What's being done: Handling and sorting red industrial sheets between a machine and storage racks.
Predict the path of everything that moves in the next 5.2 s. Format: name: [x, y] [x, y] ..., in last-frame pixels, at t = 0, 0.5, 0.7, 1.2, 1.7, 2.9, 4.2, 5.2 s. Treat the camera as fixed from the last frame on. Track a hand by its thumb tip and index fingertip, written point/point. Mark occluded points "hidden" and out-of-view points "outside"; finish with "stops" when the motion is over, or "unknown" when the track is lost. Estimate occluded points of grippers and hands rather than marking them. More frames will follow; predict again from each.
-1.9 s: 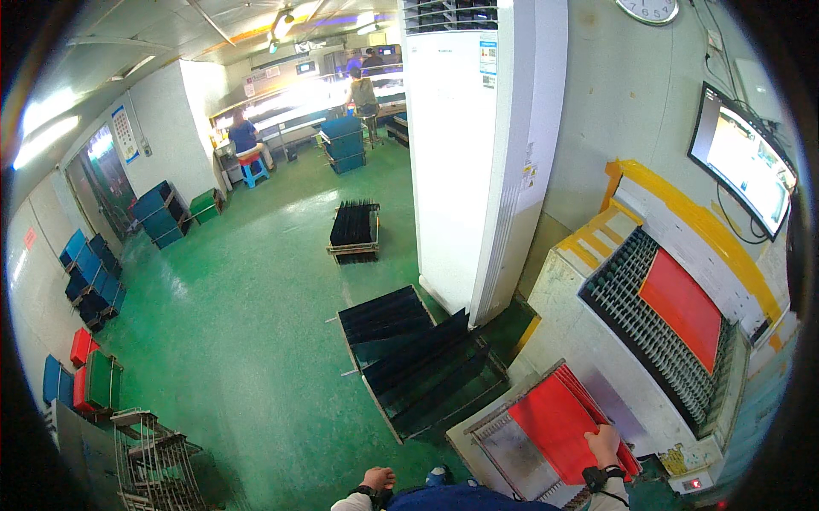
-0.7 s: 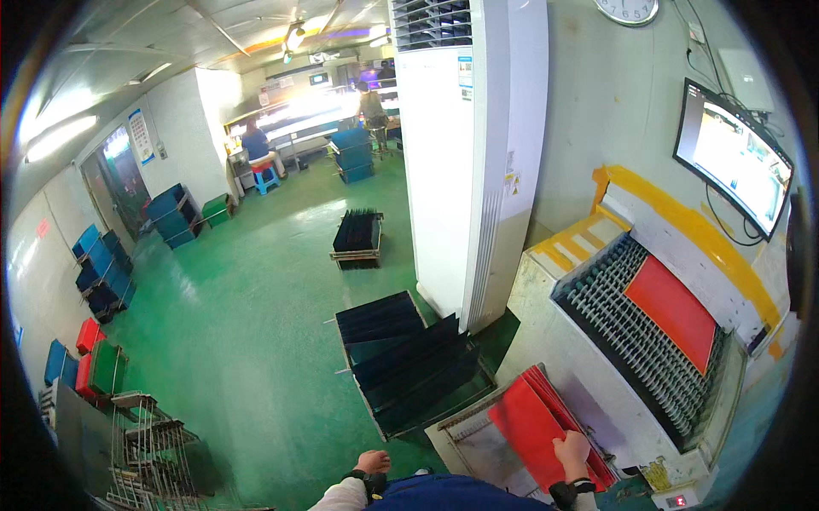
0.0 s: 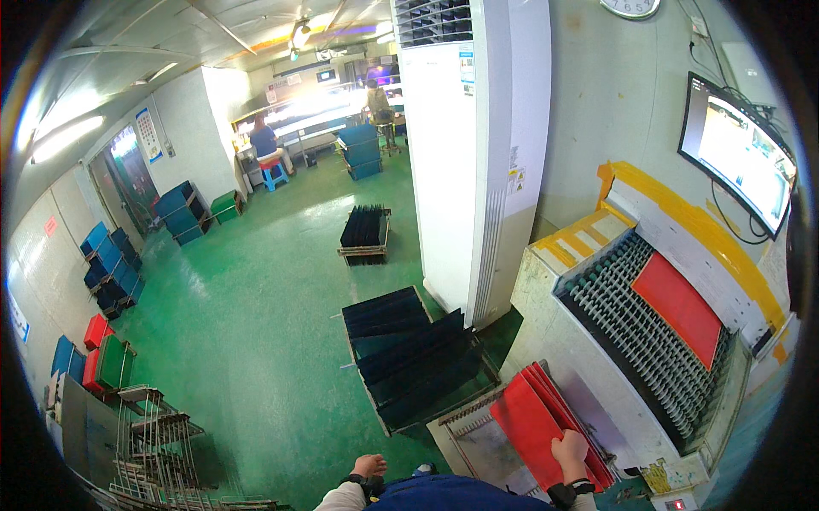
red sheet: [537, 429] [537, 427] [536, 426] [536, 426] [537, 426] [537, 426] [563, 423] [655, 359]
left hand: [379, 455]/[381, 458] [380, 453]/[382, 455] [380, 452]/[383, 453] [381, 453]/[382, 455] [381, 452]/[383, 454] [381, 453]/[382, 456] [378, 453]/[380, 455] [366, 456]/[364, 459]
right hand: [558, 441]/[564, 440] [559, 440]/[565, 437] [558, 440]/[565, 437] [559, 439]/[566, 437] [559, 439]/[565, 439] [560, 439]/[566, 438] [608, 436]/[616, 431] [643, 401]/[635, 400]

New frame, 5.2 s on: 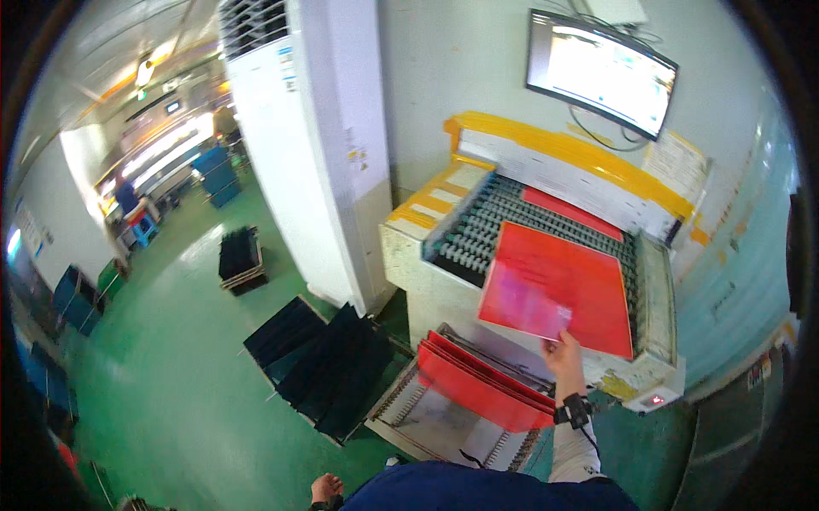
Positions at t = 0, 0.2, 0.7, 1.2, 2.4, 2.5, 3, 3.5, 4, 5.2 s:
red sheet: [558, 289] [567, 282] [570, 263] [570, 260] [557, 240] stops
right hand: [565, 329]/[555, 330] [558, 329]/[546, 332] [555, 304]/[546, 304] [555, 302]/[545, 306] [486, 395]/[488, 388] [484, 397]/[488, 391] [490, 395]/[497, 396] [492, 394]/[497, 392] [493, 393]/[499, 386] [494, 390]/[499, 383]

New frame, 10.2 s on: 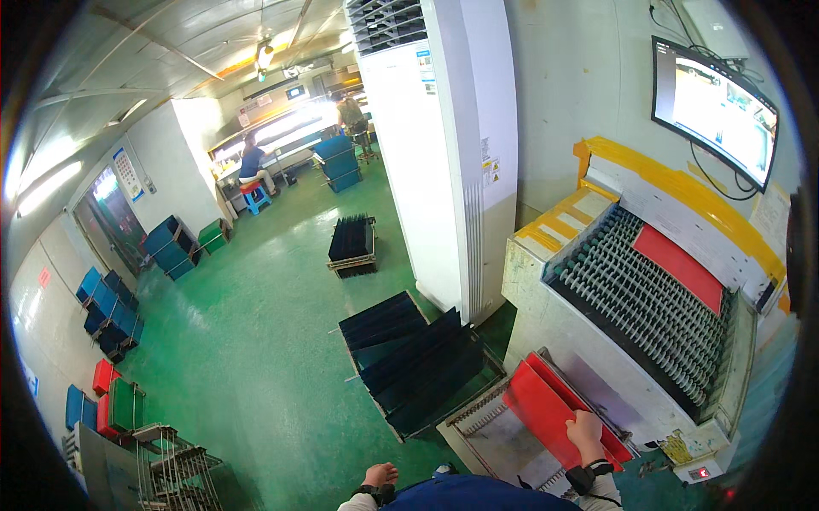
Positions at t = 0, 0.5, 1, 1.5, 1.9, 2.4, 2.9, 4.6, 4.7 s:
red sheet: [552, 414] [551, 412] [549, 415] [566, 410] [593, 343] [647, 332] [638, 333] [664, 302] [665, 302]
left hand: [389, 465]/[392, 467] [384, 461]/[388, 463] [378, 462]/[383, 464] [379, 462]/[383, 464] [378, 459]/[387, 462] [379, 462]/[383, 463] [375, 463]/[381, 465] [368, 469]/[373, 469] [368, 469]/[373, 469]
right hand: [569, 423]/[577, 416] [567, 422]/[574, 415] [564, 424]/[571, 419] [603, 411]/[612, 407] [658, 386]/[658, 377] [666, 381]/[661, 374] [627, 380]/[615, 386] [631, 331]/[644, 318] [633, 331]/[645, 318]

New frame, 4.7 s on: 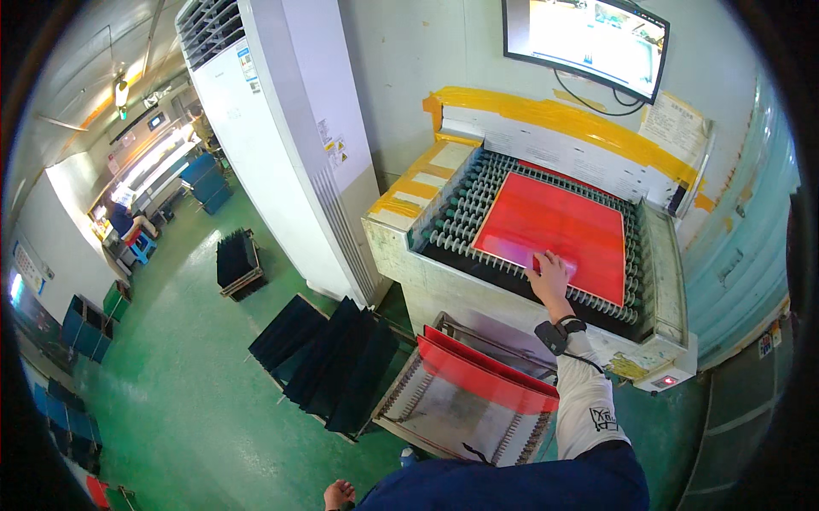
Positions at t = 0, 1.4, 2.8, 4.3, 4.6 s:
red sheet: [555, 235] [536, 215] stops
left hand: [334, 484]/[340, 482] [338, 465]/[343, 468] [342, 469]/[347, 470] stops
right hand: [529, 272]/[539, 255] [484, 386]/[488, 365] [496, 371]/[501, 367] stops

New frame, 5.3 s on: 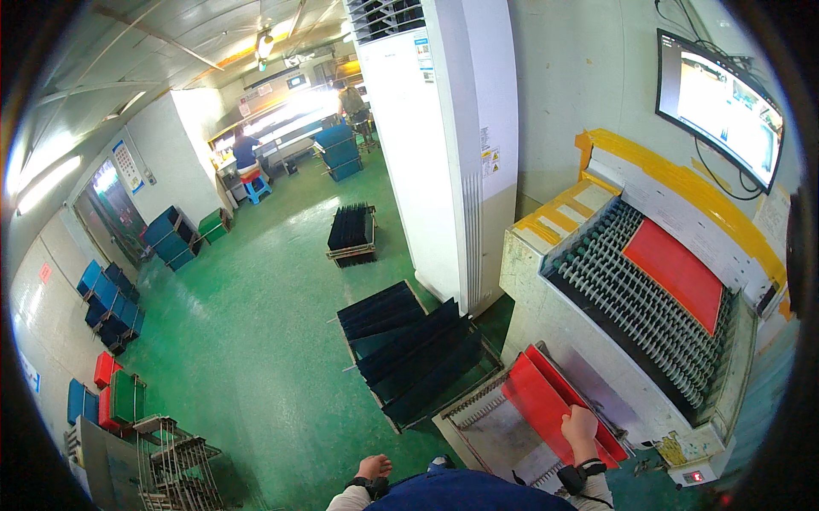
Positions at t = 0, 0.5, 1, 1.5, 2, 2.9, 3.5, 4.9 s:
red sheet: [552, 408] [551, 408] [550, 408] [551, 408] [552, 408] [551, 407] [552, 407] [597, 368]
right hand: [567, 417]/[572, 413] [567, 418]/[572, 414] [567, 417]/[571, 414] [567, 417]/[572, 415] [567, 417]/[572, 415] [567, 417]/[573, 415] [568, 417]/[573, 414] [653, 388]/[655, 376]

